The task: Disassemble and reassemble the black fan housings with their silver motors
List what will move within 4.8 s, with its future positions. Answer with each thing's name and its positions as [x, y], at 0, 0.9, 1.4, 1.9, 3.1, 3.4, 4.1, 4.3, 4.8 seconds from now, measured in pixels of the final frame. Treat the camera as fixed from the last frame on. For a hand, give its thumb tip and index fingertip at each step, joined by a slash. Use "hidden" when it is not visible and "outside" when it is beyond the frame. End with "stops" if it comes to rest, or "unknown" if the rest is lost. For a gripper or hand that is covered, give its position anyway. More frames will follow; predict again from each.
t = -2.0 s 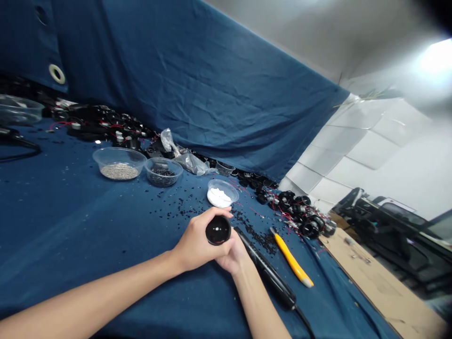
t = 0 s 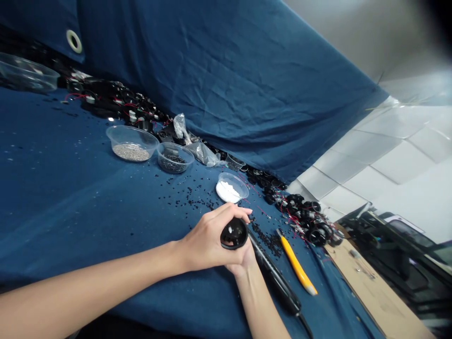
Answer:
black fan housing with silver motor: [234, 234] [231, 229] [235, 233] [227, 215] [209, 206] stops
left hand: [242, 244]/[249, 227] [243, 243]/[251, 223] [252, 257]/[257, 214] [241, 227]/[242, 200] [222, 208]/[222, 201] stops

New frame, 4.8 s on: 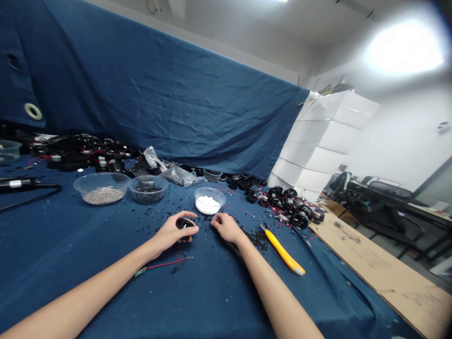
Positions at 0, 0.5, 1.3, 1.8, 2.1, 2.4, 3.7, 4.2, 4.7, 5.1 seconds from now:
black fan housing with silver motor: [185, 225] [185, 225] [185, 225] [184, 225] [186, 227] [190, 234] [200, 247] [199, 248] [197, 249] [193, 245]
black electric screwdriver: [235, 250] [235, 250] [235, 250] [235, 250] [247, 264] [244, 260] [268, 263] [259, 257] [251, 257] [250, 255]
left hand: [198, 224]/[198, 219] [197, 224]/[198, 218] [197, 225]/[199, 219] [197, 225]/[198, 218] [199, 230]/[201, 220] [202, 244]/[203, 218] [204, 251]/[218, 228] [212, 256]/[216, 237] [205, 244]/[204, 253] [204, 240]/[203, 254]

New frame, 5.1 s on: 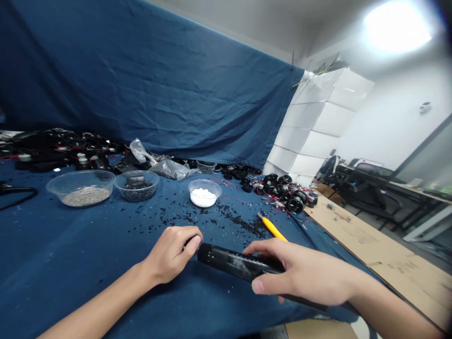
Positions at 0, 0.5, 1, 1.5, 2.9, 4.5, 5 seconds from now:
black fan housing with silver motor: [189, 243] [186, 244] [185, 246] [184, 239] [187, 248] [190, 272] [190, 271]
black electric screwdriver: [259, 273] [264, 274] [271, 280] [254, 278] [286, 287] [275, 293] hidden
left hand: [201, 237]/[200, 251] [199, 234]/[199, 248] [200, 234]/[199, 250] [200, 229]/[196, 248] [198, 223]/[203, 241] [208, 255]/[218, 251] [207, 256]/[219, 252]
right hand: [252, 286]/[245, 262] [251, 287]/[242, 263] [253, 290]/[242, 268] [251, 305]/[239, 258] [299, 311]/[288, 274] [294, 325]/[276, 272] unknown

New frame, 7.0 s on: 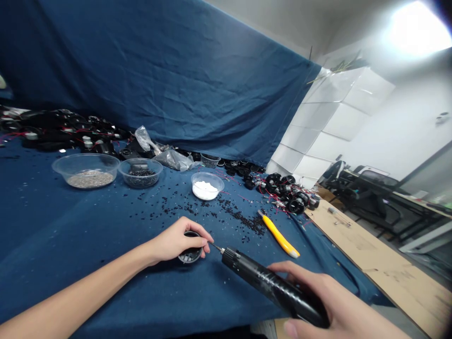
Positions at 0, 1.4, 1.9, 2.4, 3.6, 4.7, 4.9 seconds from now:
black fan housing with silver motor: [189, 249] [190, 250] [189, 249] [193, 249] [195, 250] [164, 210] [162, 215]
black electric screwdriver: [275, 287] [276, 288] [268, 294] [257, 301] [251, 286] [250, 246] [245, 245]
left hand: [211, 243]/[213, 246] [211, 245]/[215, 247] [206, 220]/[217, 235] [204, 224]/[215, 239] [208, 231]/[210, 249] [166, 179]/[178, 196] [163, 181]/[180, 192]

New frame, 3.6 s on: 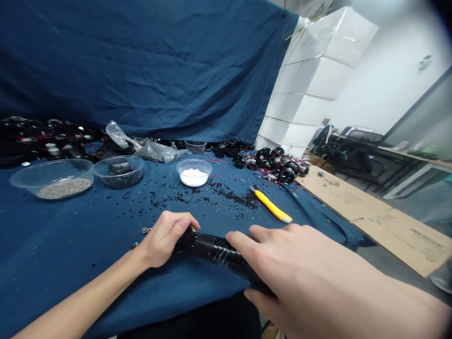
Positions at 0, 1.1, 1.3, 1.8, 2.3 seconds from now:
black fan housing with silver motor: [184, 237] [144, 205] [143, 210] [168, 225] [211, 320]
black electric screwdriver: [237, 260] [237, 222] [234, 222] [259, 232] [259, 232]
left hand: [193, 217]/[200, 232] [139, 172]/[158, 188] [136, 175]/[158, 184] [146, 170]/[187, 186] unknown
right hand: [252, 294]/[237, 262] [242, 234]/[237, 216] [238, 229]/[236, 216] [181, 253]/[183, 246] outside/[219, 316]

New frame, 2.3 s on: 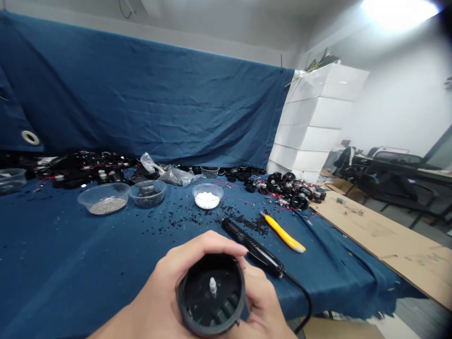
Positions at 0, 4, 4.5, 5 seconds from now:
black fan housing with silver motor: [212, 294] [196, 243] stops
yellow utility knife: [284, 234] hidden hidden [247, 230]
left hand: outside/[246, 259] [212, 255]/[211, 226] [210, 253]/[211, 226] [211, 260]/[211, 224]

